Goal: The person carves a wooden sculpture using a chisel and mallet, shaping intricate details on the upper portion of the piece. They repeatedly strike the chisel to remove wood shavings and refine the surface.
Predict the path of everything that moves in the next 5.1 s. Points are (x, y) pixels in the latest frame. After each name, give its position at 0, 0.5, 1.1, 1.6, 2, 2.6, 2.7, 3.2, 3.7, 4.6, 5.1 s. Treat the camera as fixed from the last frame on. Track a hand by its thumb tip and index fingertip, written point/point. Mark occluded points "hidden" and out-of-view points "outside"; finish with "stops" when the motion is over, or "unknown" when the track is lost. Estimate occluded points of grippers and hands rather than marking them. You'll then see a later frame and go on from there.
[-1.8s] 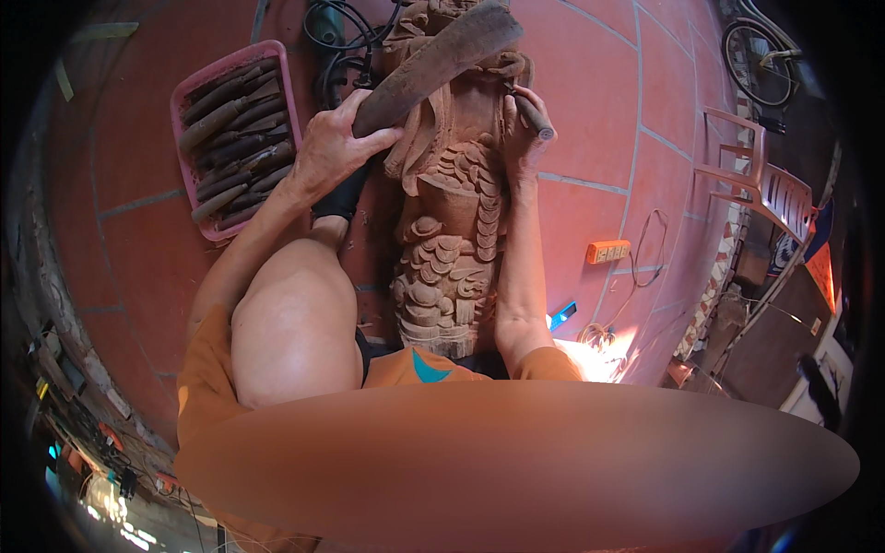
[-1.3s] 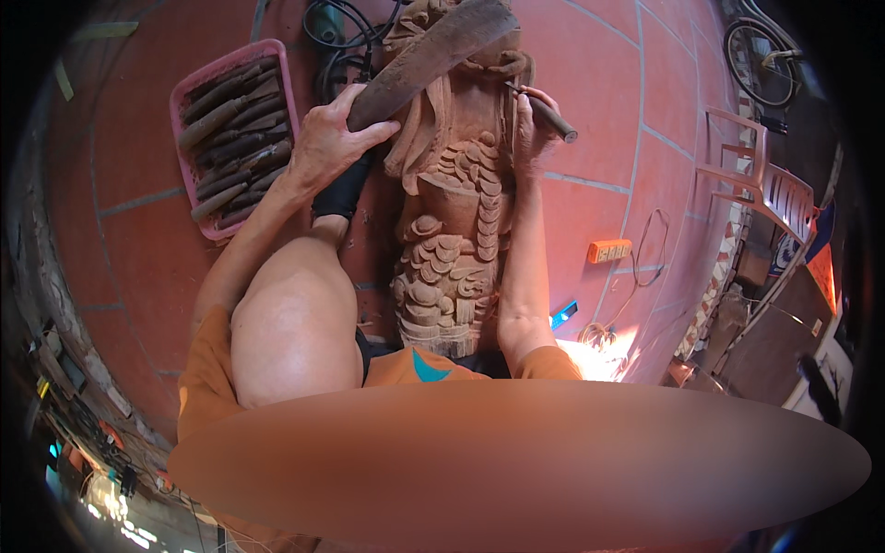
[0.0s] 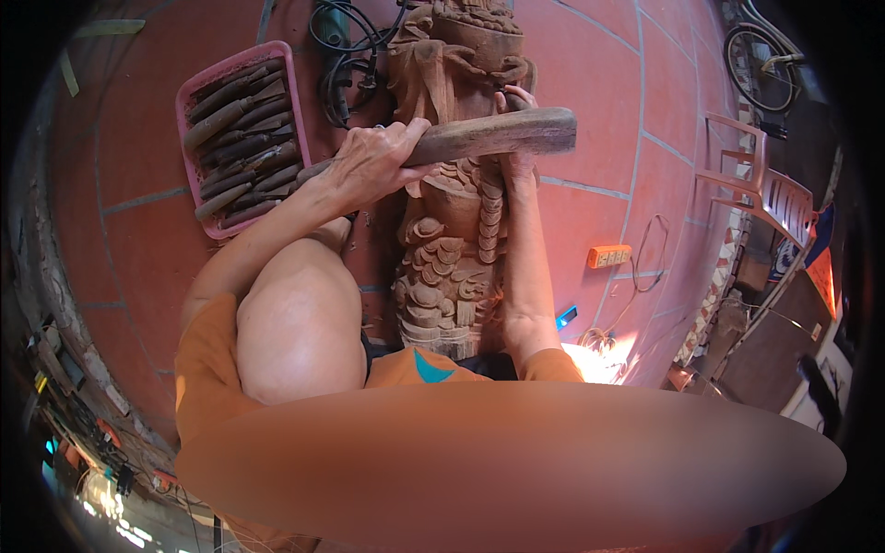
long wooden mallet: (449, 142) (451, 148) (435, 118) (409, 79) (412, 78) (449, 69) (458, 66) (423, 63) (409, 63) (451, 74) (424, 60)
wooden-handled carving chisel: (516, 102) (518, 102) (566, 119) (566, 86) (551, 65) (553, 64) (553, 64) (555, 63) (551, 67) (545, 75) (542, 79)
left hand: (426, 168)/(424, 125) (427, 174)/(427, 129) (413, 163)/(401, 123) (400, 132)/(386, 104) (402, 132)/(387, 102) (440, 111)/(421, 64) (449, 113)/(430, 61) (427, 104)/(409, 60) (413, 100)/(399, 63) (450, 113)/(431, 65) (427, 98)/(407, 57)
right hand: (496, 94)/(505, 90) (498, 93)/(508, 87) (544, 103)/(548, 99) (543, 75)/(554, 69) (530, 63)/(542, 57) (518, 61)/(531, 47) (518, 60)/(530, 48) (531, 59)/(540, 53) (527, 64)/(536, 58) (510, 63)/(520, 55) (526, 73)/(536, 66)

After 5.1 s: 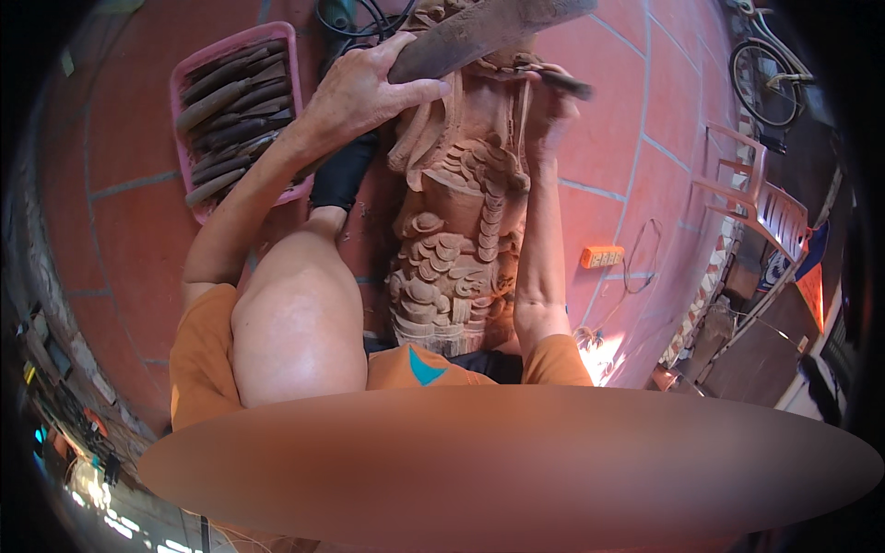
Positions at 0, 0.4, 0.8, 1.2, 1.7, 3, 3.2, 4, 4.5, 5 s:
long wooden mallet: (437, 50) (432, 53) (458, 46) (467, 49) (410, 39) (444, 41) (450, 42) (414, 32) (429, 34) (385, 46)
wooden-handled carving chisel: (553, 79) (559, 64) (540, 51) (528, 48) (511, 43) (523, 48) (526, 48) (533, 39) (525, 38) (573, 63)
left hand: (438, 90)/(418, 46) (438, 94)/(413, 45) (458, 97)/(440, 44) (466, 102)/(448, 48) (428, 73)/(411, 40) (447, 82)/(427, 35) (461, 85)/(441, 35) (435, 71)/(413, 31) (437, 75)/(417, 38) (405, 75)/(389, 47)
right hand: (537, 71)/(548, 65) (537, 62)/(545, 56) (518, 54)/(534, 44) (517, 54)/(534, 45) (503, 54)/(513, 42) (509, 47)/(522, 37) (517, 51)/(530, 44) (516, 48)/(527, 44) (508, 45)/(521, 40) (556, 60)/(561, 54)

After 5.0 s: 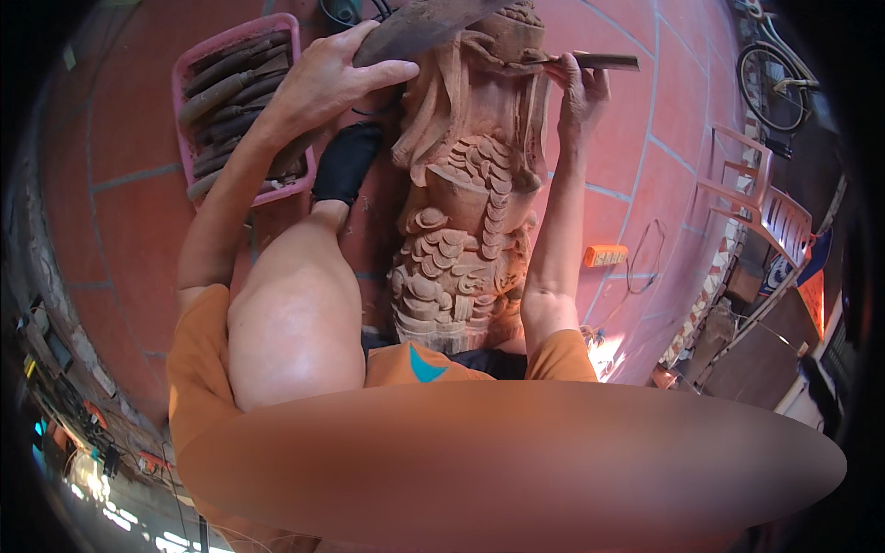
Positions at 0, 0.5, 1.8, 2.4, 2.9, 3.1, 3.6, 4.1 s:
long wooden mallet: (391, 39) (382, 65) (453, 167) (437, 172) (447, 164) (438, 154) (424, 141) (300, 84)
wooden-handled carving chisel: (582, 61) (566, 109) (531, 105) (567, 118) (526, 108) (526, 106) (554, 106) (564, 123)
left hand: (411, 68)/(395, 39) (392, 99)/(371, 77) (432, 183)/(435, 134) (418, 194)/(430, 144) (427, 185)/(431, 136) (423, 177)/(425, 128) (414, 172)/(404, 128) (314, 109)/(295, 95)
right hand: (565, 57)/(570, 51) (541, 95)/(555, 90) (506, 91)/(516, 82) (544, 99)/(549, 95) (503, 91)/(510, 80) (501, 92)/(508, 82) (527, 94)/(534, 85) (547, 110)/(547, 103)

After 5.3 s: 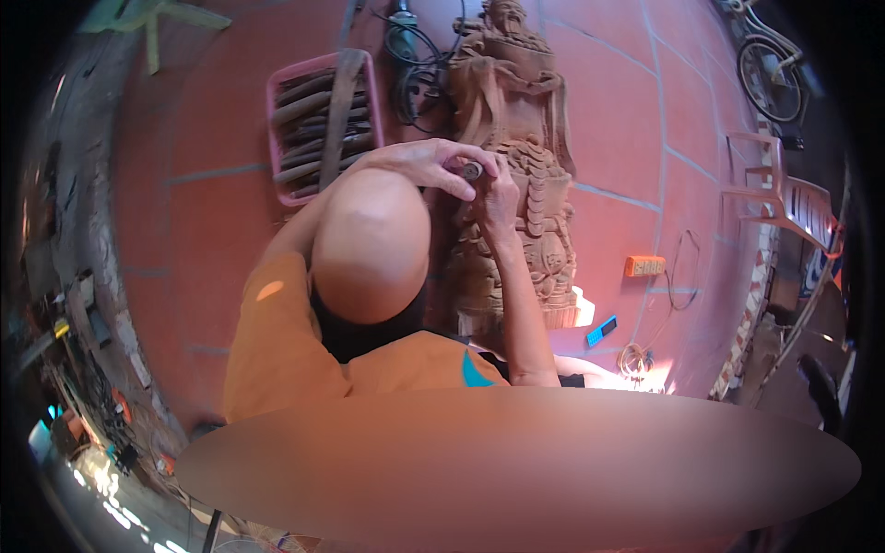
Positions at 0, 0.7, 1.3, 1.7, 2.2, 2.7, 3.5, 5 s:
wooden-handled carving chisel: (472, 171) (304, 117) hidden hidden hidden hidden hidden hidden
carved wooden statue: (519, 159) (519, 159) (519, 159) (519, 159) (527, 172) (525, 158) (516, 163) (504, 199)
left hand: (472, 198)/(493, 176) (309, 126)/(299, 110) (381, 76)/(387, 61) (586, 82)/(593, 61) (455, 184)/(451, 185) (454, 210)/(463, 213) (457, 228)/(465, 226) (434, 163)/(438, 161)
right hand: (473, 175)/(474, 156) (608, 172)/(613, 152) (641, 324)/(647, 309) (591, 312)/(590, 304) (553, 319)/(553, 312) (559, 306)/(558, 299) (572, 287)/(571, 279) (546, 298)/(544, 287)

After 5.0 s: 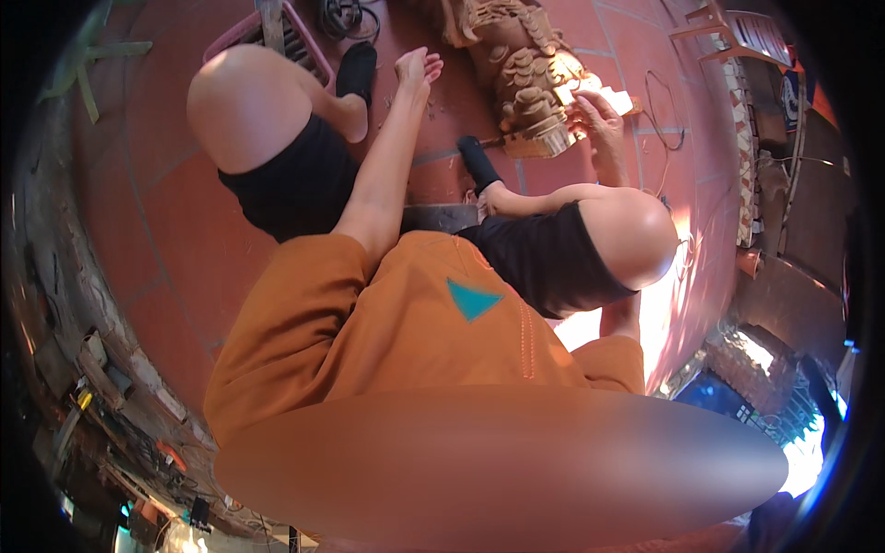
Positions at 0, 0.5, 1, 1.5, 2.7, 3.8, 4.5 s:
wooden-handled carving chisel: hidden hidden hidden hidden hidden (261, 77) (467, 23)
carved wooden statue: (506, 28) (497, 11) (494, 21) (495, 22) (518, 69) (515, 59) (515, 59)
left hand: (422, 47)/(425, 47) (428, 21)/(427, 19) outside outside (452, 15)/(438, 15) (269, 76)/(266, 77) (460, 20)/(462, 18)
right hand: (578, 99)/(571, 93) (524, 14)/(525, 8) outside outside (553, 75)/(561, 73) (560, 72)/(565, 67) (514, 35)/(510, 10)

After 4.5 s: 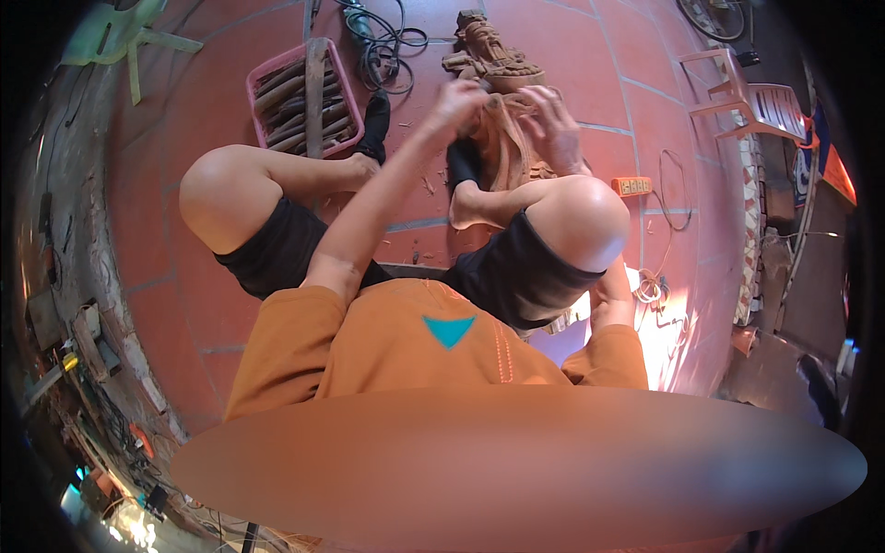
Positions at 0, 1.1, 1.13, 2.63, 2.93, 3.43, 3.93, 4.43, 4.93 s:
long wooden mallet: (314, 97) (314, 93) (314, 92) (346, 50) (366, 35) (386, 28) (401, 35) stops
wooden-handled carving chisel: (487, 101) (530, 32) (527, 32) (477, 41) (472, 42) (464, 45) (462, 47) (460, 47) (476, 39)
left hand: (480, 97)/(482, 94) (332, 125)/(322, 118) (333, 128)/(322, 121) (349, 78)/(337, 68) (373, 60)/(361, 49) (396, 50)/(384, 33) (411, 56)/(401, 45) (407, 39)/(399, 44) (410, 46)/(404, 54)
right hand: (529, 120)/(528, 95) (529, 30)/(525, 26) (526, 30)/(521, 26) (475, 47)/(475, 35) (471, 53)/(472, 37) (463, 54)/(458, 39) (464, 55)/(458, 41) (461, 56)/(458, 43) (475, 48)/(473, 36)

